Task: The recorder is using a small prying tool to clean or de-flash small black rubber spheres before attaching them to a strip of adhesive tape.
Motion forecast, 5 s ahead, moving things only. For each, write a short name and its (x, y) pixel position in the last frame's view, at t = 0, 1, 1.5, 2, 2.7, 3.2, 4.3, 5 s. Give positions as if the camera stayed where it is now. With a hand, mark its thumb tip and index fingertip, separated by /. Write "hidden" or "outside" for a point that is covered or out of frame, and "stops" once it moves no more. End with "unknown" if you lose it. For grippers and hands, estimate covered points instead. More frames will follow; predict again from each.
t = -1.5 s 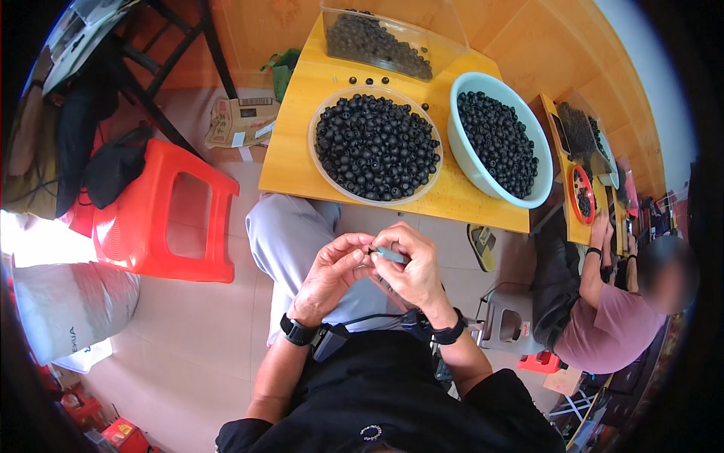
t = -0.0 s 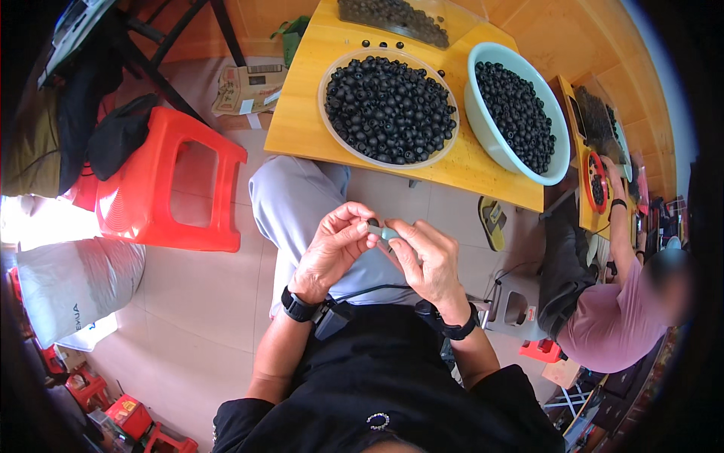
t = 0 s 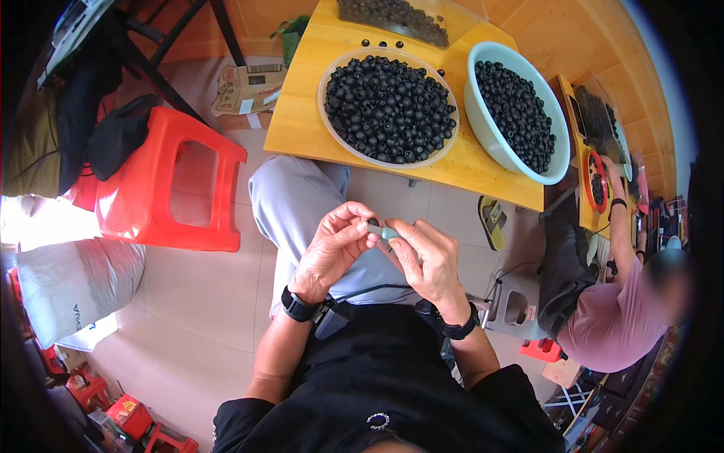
small light-blue-handled blade tool: (387, 233) (403, 229) (399, 236) (545, 139) (427, 106) (400, 94) (394, 216) (386, 229)
right hand: (391, 241)/(392, 224) (383, 238)/(390, 220) (376, 244)/(385, 228) (525, 143)/(529, 135) (426, 117)/(427, 106) (406, 104)/(412, 99) (397, 221)/(394, 213) (387, 237)/(391, 223)

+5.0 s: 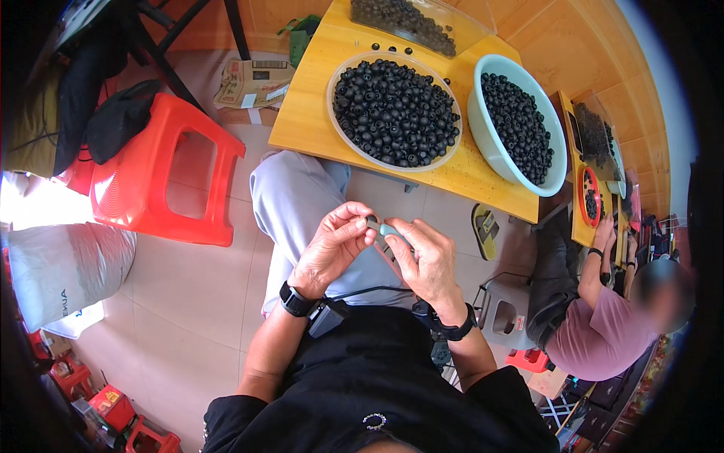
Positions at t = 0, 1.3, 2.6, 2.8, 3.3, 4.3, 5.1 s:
small light-blue-handled blade tool: (387, 230) (406, 228) (560, 188) (573, 171) (457, 122) (400, 219) (410, 233)
small black rubber sphere: hidden hidden hidden hidden hidden (389, 206) (378, 221)
left hand: (361, 221)/(366, 212) (370, 228)/(373, 220) (386, 224)/(394, 218) (386, 225)/(394, 219) (386, 224)/(393, 219) (375, 216)/(383, 208) (368, 221)/(377, 209)
right hand: (387, 238)/(391, 225) (384, 236)/(391, 223) (539, 183)/(543, 179) (559, 169)/(566, 166) (452, 129)/(456, 119) (388, 220)/(397, 203) (403, 239)/(407, 228)

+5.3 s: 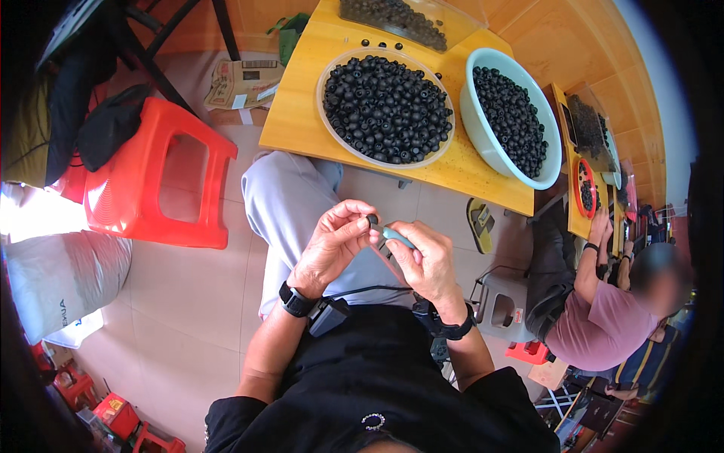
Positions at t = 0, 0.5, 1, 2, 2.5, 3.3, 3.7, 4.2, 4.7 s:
small light-blue-handled blade tool: (395, 236) (394, 234) (398, 226) (401, 235) (421, 231) (435, 110) (375, 88) (410, 154) (391, 219)
small black rubber sphere: (372, 220) (375, 223) (377, 231) (378, 238) (401, 227) hidden hidden hidden hidden
small black rubber sphere: hidden hidden hidden hidden hidden hidden hidden (380, 166) (362, 211)
left hand: (362, 220)/(371, 208) (366, 223)/(370, 214) (372, 228)/(373, 225) (372, 239)/(371, 233) (382, 233)/(384, 222) (374, 223)/(381, 219) (370, 223)/(377, 219) (358, 218)/(363, 205) (352, 216)/(355, 205)
right hand: (389, 242)/(393, 230) (388, 243)/(394, 230) (400, 231)/(405, 221) (382, 241)/(381, 230) (403, 231)/(404, 220) (432, 116)/(435, 102) (381, 98)/(381, 87) (383, 171)/(388, 158) (366, 220)/(369, 210)

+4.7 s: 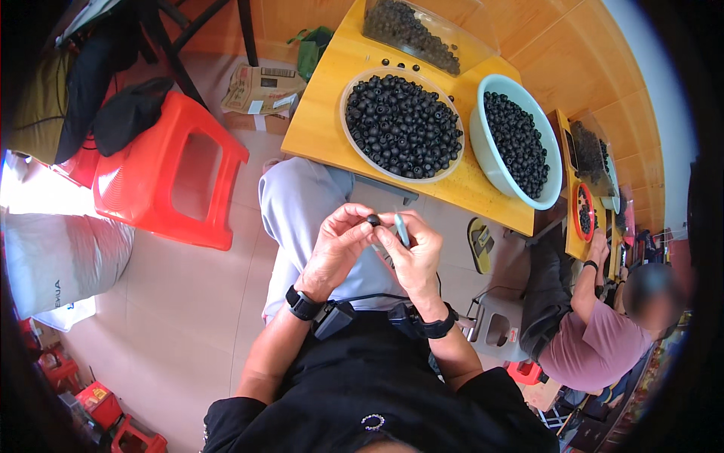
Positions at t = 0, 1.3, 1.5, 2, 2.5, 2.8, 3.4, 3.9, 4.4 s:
small light-blue-handled blade tool: (400, 229) (393, 242) (393, 241) (420, 235) (403, 239) (403, 247) (540, 144) (395, 105) (391, 96)
small black rubber sphere: (373, 220) (377, 232) (378, 234) (379, 240) (381, 250) (387, 246) hidden hidden hidden
left hand: (364, 224)/(368, 214) (369, 234)/(372, 224) (371, 233)/(372, 227) (372, 240)/(373, 233) (375, 251)/(372, 242) (377, 245)/(376, 237) (385, 235)/(391, 228) (379, 234)/(386, 230) (378, 235)/(385, 231)
right hand: (377, 228)/(380, 219) (388, 249)/(396, 235) (391, 248)/(398, 234) (412, 238)/(415, 228) (386, 244)/(385, 242) (385, 254)/(387, 240) (522, 148)/(533, 137) (393, 114)/(394, 104) (388, 113)/(391, 101)

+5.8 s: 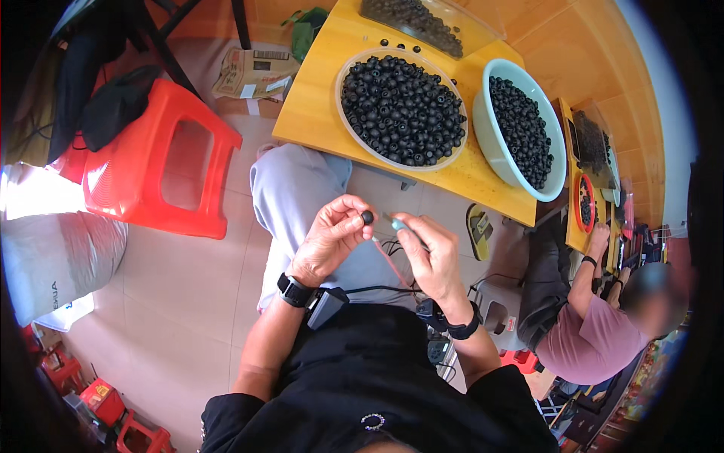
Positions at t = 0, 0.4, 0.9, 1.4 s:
small light-blue-handled blade tool: (398, 225) (386, 231) (387, 230) (425, 221)
right hand: (401, 229)/(398, 219) (386, 242)/(391, 223) (387, 239)/(393, 222) (425, 228)/(428, 218)

